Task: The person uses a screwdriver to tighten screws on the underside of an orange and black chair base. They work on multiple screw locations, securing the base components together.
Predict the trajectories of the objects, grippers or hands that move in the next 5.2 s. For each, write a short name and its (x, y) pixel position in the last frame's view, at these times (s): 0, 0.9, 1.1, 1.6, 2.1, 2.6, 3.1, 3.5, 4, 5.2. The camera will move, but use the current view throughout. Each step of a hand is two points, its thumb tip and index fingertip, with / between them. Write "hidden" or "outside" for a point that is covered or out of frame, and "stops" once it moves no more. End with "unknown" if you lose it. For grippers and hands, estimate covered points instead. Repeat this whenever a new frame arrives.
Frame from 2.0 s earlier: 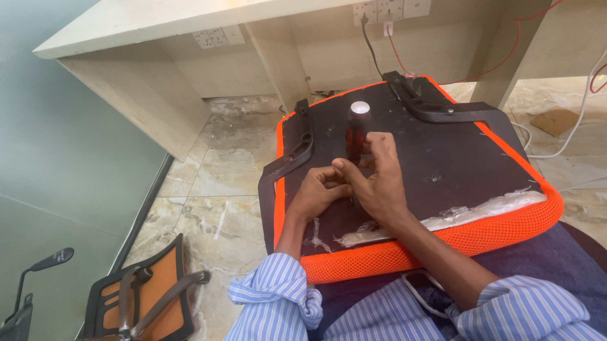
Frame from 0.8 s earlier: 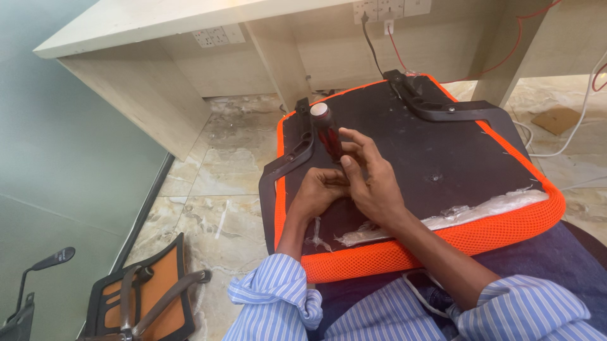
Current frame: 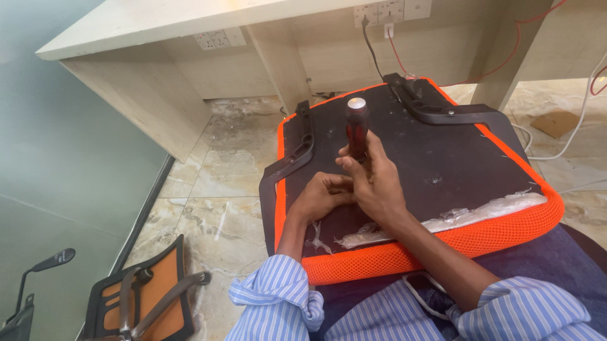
red-handled screwdriver: (358, 135) (373, 143) (371, 145) (432, 134) (515, 121) (513, 124) (497, 132) (496, 129) (459, 123) (441, 125)
left hand: (356, 197)/(362, 185) (350, 189)/(361, 178) (350, 184)/(359, 179) (381, 159)/(395, 153) (429, 170)/(430, 152) (432, 180)/(434, 170) (429, 181)/(437, 171) (430, 179)/(436, 169) (437, 176)/(432, 166) (432, 174)/(429, 167)
right hand: (345, 160)/(354, 131) (354, 150)/(365, 134) (351, 151)/(362, 135) (405, 146)/(414, 132) (487, 126)/(501, 117) (488, 132)/(518, 100) (470, 141)/(495, 113) (466, 141)/(492, 113) (430, 148)/(468, 115) (418, 141)/(439, 123)

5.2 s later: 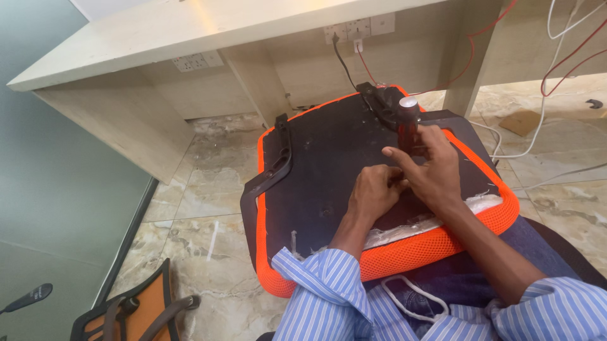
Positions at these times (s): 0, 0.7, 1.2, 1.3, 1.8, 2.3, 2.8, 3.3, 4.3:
right hand: (388, 152)/(405, 135) (388, 155)/(402, 139) (399, 147)/(409, 122) (390, 153)/(408, 129) (401, 148)/(413, 113) (401, 151)/(411, 120) (400, 152)/(414, 122) (393, 154)/(408, 124) (398, 148)/(410, 119)

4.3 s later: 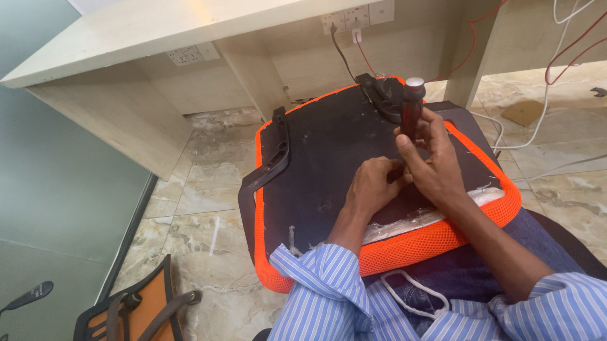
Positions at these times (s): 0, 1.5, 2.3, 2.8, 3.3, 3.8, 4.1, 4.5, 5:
red-handled screwdriver: (410, 121) (417, 130) (407, 122) (415, 129) (409, 124) (414, 125) (415, 124) (423, 127) (406, 122)
left hand: (410, 177)/(401, 173) (408, 172)/(404, 163) (402, 169)/(407, 163) (408, 174)/(402, 165) (402, 167)/(405, 162) (407, 173)/(404, 166) (405, 171)/(407, 164) (411, 173)/(405, 169) (411, 173)/(404, 167)
right hand: (398, 139)/(411, 109) (390, 145)/(402, 120) (399, 140)/(414, 108) (391, 145)/(401, 119) (393, 142)/(404, 122) (397, 141)/(408, 122) (396, 139)/(409, 119) (390, 147)/(415, 105) (396, 142)/(409, 112)

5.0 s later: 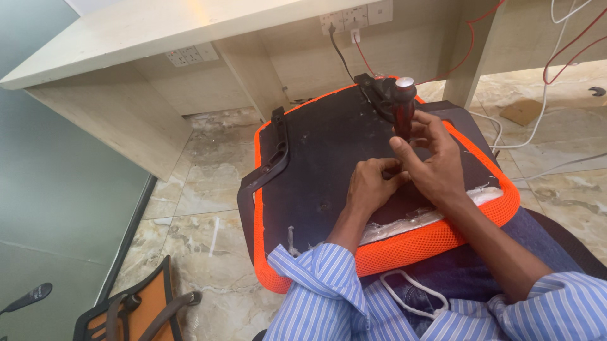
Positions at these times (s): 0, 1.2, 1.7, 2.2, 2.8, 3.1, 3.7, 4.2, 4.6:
right hand: (394, 142)/(406, 113) (401, 139)/(414, 112) (404, 138)/(414, 111) (398, 141)/(414, 118) (392, 145)/(413, 122) (406, 139)/(415, 115) (396, 140)/(411, 118) (399, 140)/(410, 116) (391, 144)/(407, 118)

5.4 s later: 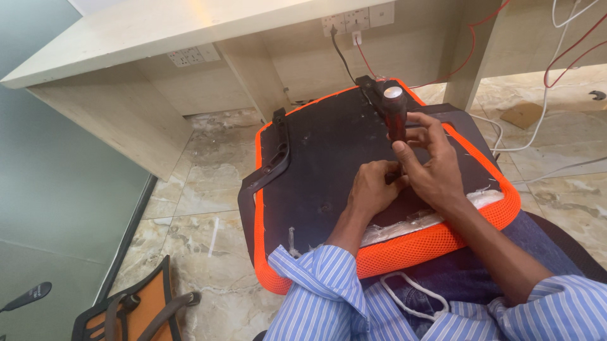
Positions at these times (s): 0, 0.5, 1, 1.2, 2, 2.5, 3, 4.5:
red-handled screwdriver: (396, 128) (408, 122) (408, 124) (410, 125) (407, 124) (410, 122) stops
right hand: (395, 147)/(408, 117) (401, 142)/(408, 120) (394, 144)/(413, 118) (398, 141)/(412, 116) (403, 141)/(415, 118) (404, 141)/(417, 115) (397, 139)/(419, 113) (406, 137)/(412, 113)

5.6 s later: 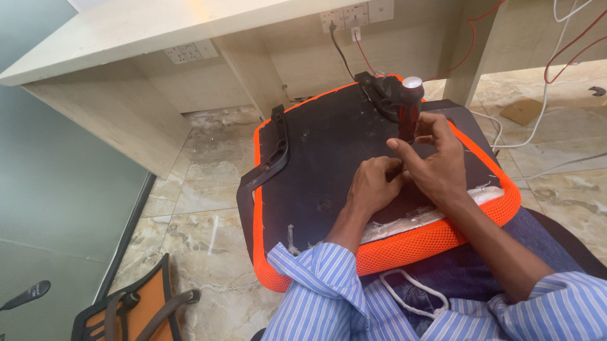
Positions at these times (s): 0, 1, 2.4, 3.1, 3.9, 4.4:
red-handled screwdriver: (407, 123) (406, 124) (426, 121) (424, 120) (409, 123) (421, 138)
left hand: (409, 173)/(402, 173) (409, 177)/(401, 170) (401, 170)/(406, 160) (406, 174)/(408, 166) (403, 173)/(400, 165) (397, 179)/(402, 169)
right hand: (392, 143)/(411, 119) (399, 140)/(416, 114) (403, 133)/(412, 113) (411, 126)/(417, 108) (385, 147)/(403, 120) (390, 142)/(404, 126)

